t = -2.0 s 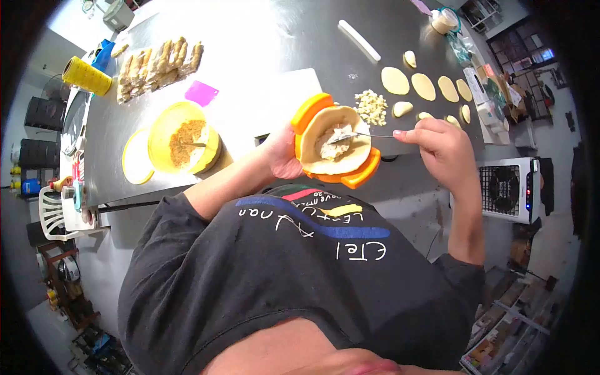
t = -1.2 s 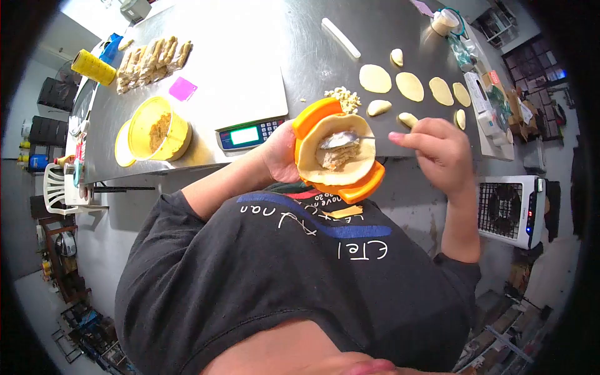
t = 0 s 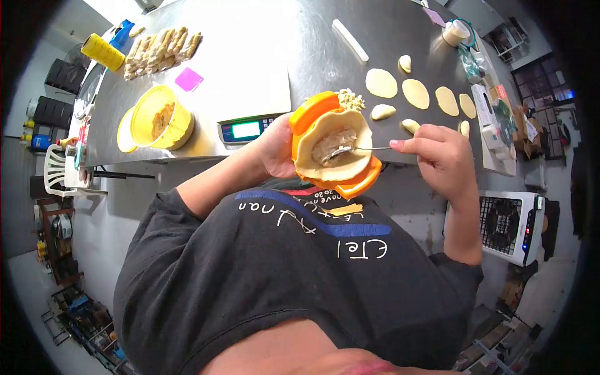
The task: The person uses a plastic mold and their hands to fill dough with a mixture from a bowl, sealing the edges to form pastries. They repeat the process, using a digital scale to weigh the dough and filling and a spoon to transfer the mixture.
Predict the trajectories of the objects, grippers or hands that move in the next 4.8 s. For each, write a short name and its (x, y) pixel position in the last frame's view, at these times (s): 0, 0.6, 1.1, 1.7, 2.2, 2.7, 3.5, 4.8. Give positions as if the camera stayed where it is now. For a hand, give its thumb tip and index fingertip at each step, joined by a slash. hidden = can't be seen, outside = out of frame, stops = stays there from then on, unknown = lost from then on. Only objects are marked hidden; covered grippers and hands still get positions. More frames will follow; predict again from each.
orange plastic pastry mold: (334, 145) (336, 147) (335, 150) (319, 139) (295, 145) (200, 138) (98, 139) (170, 98)
filled dough pastry: (333, 147) (335, 148) (335, 153) (319, 140) (295, 146) (199, 138) (97, 140) (175, 95)
metal spoon: (360, 149) (372, 134) (371, 140) (352, 143) (313, 135) (207, 124) (149, 102) hidden
left hand: (313, 106)/(347, 117) (316, 103)/(354, 114) (320, 105)/(356, 118) (297, 103)/(331, 112) (269, 106)/(300, 114) (181, 111)/(200, 112) (86, 138)/(95, 125) (166, 135)/(178, 96)
right hand: (418, 153)/(398, 147) (437, 146)/(414, 135) (434, 147)/(413, 139) (421, 143)/(396, 137) (380, 129)/(350, 123) (245, 94)/(223, 103) (161, 91)/(161, 94) (173, 118)/(175, 76)

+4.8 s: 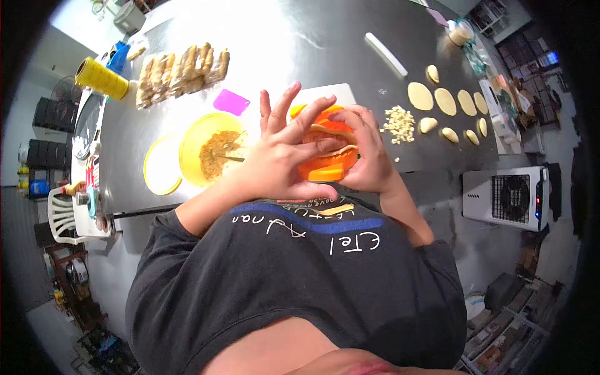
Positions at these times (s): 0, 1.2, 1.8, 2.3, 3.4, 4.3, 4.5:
orange plastic pastry mold: (325, 145) (488, 183) (483, 180) (482, 180) (487, 175) (469, 155) (457, 136)
filled dough pastry: (333, 142) (488, 183) (483, 181) (482, 180) (487, 173) (467, 155) (456, 136)
left hand: (336, 193)/(340, 145) (470, 201)/(478, 178) (454, 184)/(465, 174) (477, 180)/(493, 145) (478, 196)/(493, 160) (458, 166)/(463, 144) (447, 150)/(447, 126)
right hand: (321, 169)/(332, 119) (477, 207)/(502, 171) (473, 209)/(497, 168) (471, 208)/(494, 160) (480, 175)/(497, 160) (469, 158)/(485, 160) (463, 143)/(475, 143)

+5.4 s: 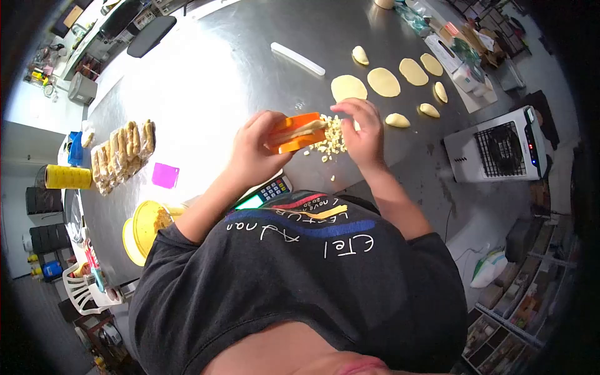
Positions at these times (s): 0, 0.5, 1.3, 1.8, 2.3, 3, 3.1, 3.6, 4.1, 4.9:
orange plastic pastry mold: (297, 133) (303, 133) (297, 135) (298, 139) (300, 149) (295, 141) (294, 140) (289, 138) (298, 150) (293, 136)
filled dough pastry: (297, 133) (303, 134) (297, 136) (298, 140) (300, 150) (291, 142) (291, 142) (289, 139) hidden hidden
left hand: (292, 146)/(283, 123) (298, 150)/(294, 125) (300, 151)/(285, 128) (299, 155)/(288, 130) (300, 163)/(295, 140) (296, 154)/(290, 131) (294, 154)/(287, 133) (294, 152)/(282, 102) (309, 162)/(296, 109) (297, 148)/(293, 93)
right hand: (344, 118)/(340, 110) (330, 125)/(328, 122) (331, 127)/(324, 124) (351, 109)/(337, 105) (319, 143)/(318, 140) (312, 144)/(309, 141) (315, 144)/(312, 140) (341, 116)/(333, 115) (297, 141)/(294, 140) (298, 141)/(294, 138)

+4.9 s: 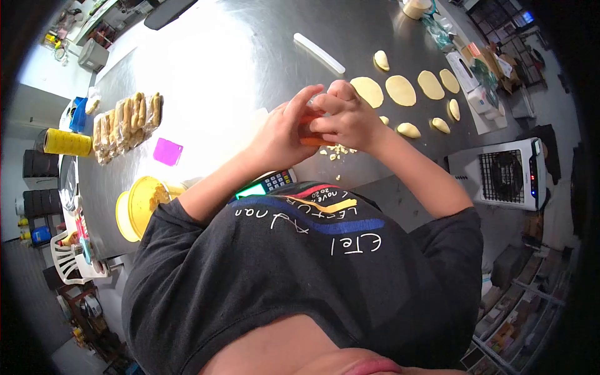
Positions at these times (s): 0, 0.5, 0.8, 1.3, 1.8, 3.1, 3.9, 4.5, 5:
orange plastic pastry mold: (313, 130) (303, 125) (313, 133) (304, 131) (328, 142) (326, 143) (318, 131) (322, 132) (323, 131)
filled dough pastry: hidden (303, 124) (309, 131) (304, 132) (330, 129) (324, 144) (320, 133) (325, 134) (326, 132)
left hand: (314, 143)/(321, 88) (306, 140)/(298, 77) (314, 147)/(312, 81) (301, 148)/(295, 78) (307, 156)/(326, 160) (318, 163)/(311, 130) (310, 144)/(309, 118) (318, 148)/(316, 119) (320, 147)/(315, 118)
right hand: (316, 137)/(314, 133) (350, 128)/(349, 123) (330, 137)/(324, 132) (351, 129)/(355, 127) (338, 127)/(334, 90) (362, 139)/(357, 142) (343, 124)/(344, 119) (354, 126)/(351, 122) (355, 125)/(357, 122)

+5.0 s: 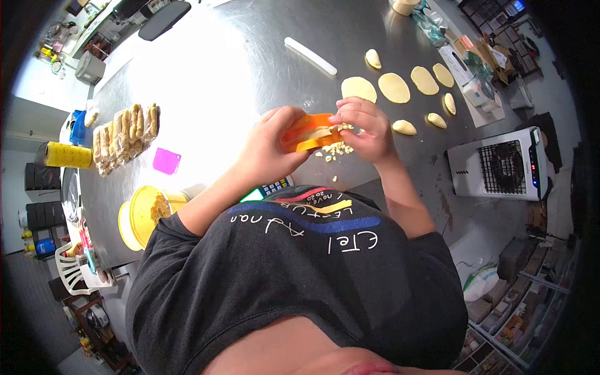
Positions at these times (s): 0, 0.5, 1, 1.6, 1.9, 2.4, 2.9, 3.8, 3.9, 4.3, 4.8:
orange plastic pastry mold: (310, 133) (314, 133) (318, 143) (306, 132) (319, 142) (315, 135) (268, 122) (251, 161) (245, 155) (243, 152) (232, 154)
filled dough pastry: (313, 134) (316, 133) (311, 133) (306, 133) (321, 142) (293, 131) (269, 123) (248, 160) (246, 144) (263, 137) (277, 158)
left hand: (308, 149)/(302, 121) (309, 145)/(303, 122) (316, 158)/(315, 133) (302, 147)/(296, 121) (316, 156)/(310, 132) (301, 129)/(306, 123) (221, 126)/(231, 116) (217, 160)/(227, 154) (213, 159)/(221, 154) (216, 154)/(205, 144) (266, 147)/(268, 140)
right hand: (343, 125)/(344, 122) (369, 106)/(359, 102) (327, 148)/(319, 145) (364, 134)/(365, 131) (352, 126)/(344, 121) (318, 135)/(311, 128) (300, 115)/(274, 109) (262, 163)/(248, 162) (256, 150)/(237, 140) (264, 143)/(259, 125) (277, 164)/(274, 142)

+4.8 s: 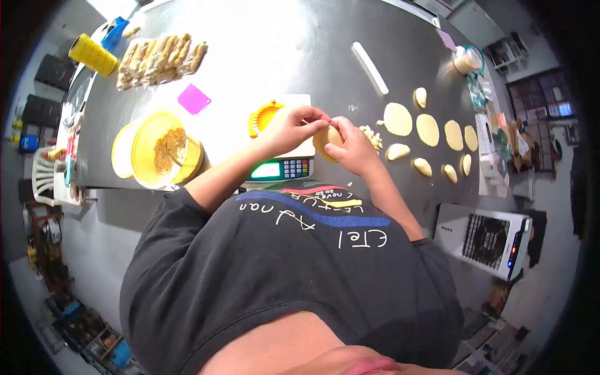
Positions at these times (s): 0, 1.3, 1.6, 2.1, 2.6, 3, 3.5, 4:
filled dough pastry: (327, 142) (440, 170) (452, 175) (475, 186) (470, 182) (473, 181) (476, 180) (482, 180)
left hand: (324, 127)/(326, 122) (433, 159)/(431, 154) (449, 159)/(446, 157) (472, 180)/(471, 174) (467, 170)/(463, 169) (470, 174)/(470, 166) (471, 174)/(469, 168) (477, 180)/(478, 171)
right hand: (326, 147)/(329, 127) (441, 177)/(453, 146) (453, 180)/(463, 150) (472, 189)/(485, 162) (470, 185)/(482, 158) (472, 183)/(486, 156) (475, 182)/(489, 157) (481, 181)/(497, 159)

